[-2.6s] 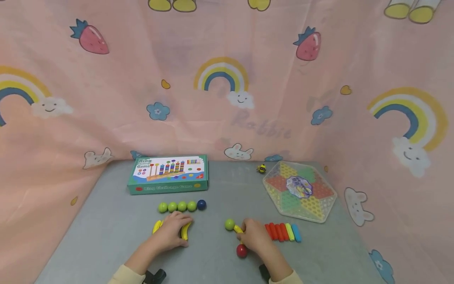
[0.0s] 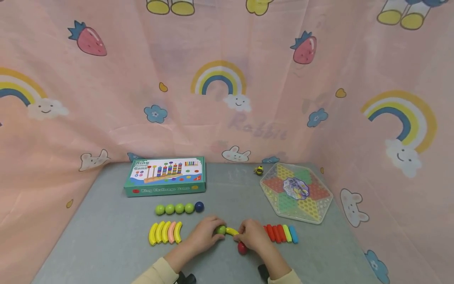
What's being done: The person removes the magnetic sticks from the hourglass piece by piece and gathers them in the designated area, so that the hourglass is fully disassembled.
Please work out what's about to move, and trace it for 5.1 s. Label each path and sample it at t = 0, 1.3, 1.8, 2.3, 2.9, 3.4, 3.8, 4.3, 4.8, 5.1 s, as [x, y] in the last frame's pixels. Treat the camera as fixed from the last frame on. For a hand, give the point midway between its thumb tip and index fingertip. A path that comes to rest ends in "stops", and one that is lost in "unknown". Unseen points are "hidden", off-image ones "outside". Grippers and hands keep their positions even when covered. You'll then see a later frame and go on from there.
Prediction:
green magnetic ball: [221, 230] [212, 206] [209, 208] stops
yellow curved magnetic stick: [232, 232] [233, 232] [232, 232] [234, 234] [226, 234] [224, 234] [219, 230] [216, 236] [203, 231] [190, 232]
red magnetic ball: [242, 248] [242, 248] [242, 248] [241, 244] [238, 234] [237, 233] stops
left hand: [232, 230] [221, 206] [219, 204] [232, 222] [233, 234] [230, 235] [226, 230] [229, 237] [215, 230] [202, 231]

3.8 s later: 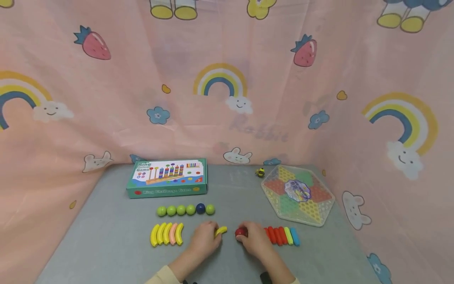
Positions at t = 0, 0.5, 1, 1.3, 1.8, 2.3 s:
yellow curved magnetic stick: [221, 231] [217, 238] [204, 232] [191, 233] [186, 234] hidden
red magnetic ball: [241, 233] [241, 232] [241, 232] [240, 232] [240, 231] [233, 220]
left hand: [227, 231] [230, 239] [216, 231] [203, 232] [199, 234] [215, 238]
right hand: [243, 233] [244, 232] [244, 232] [243, 232] [243, 232] [236, 219]

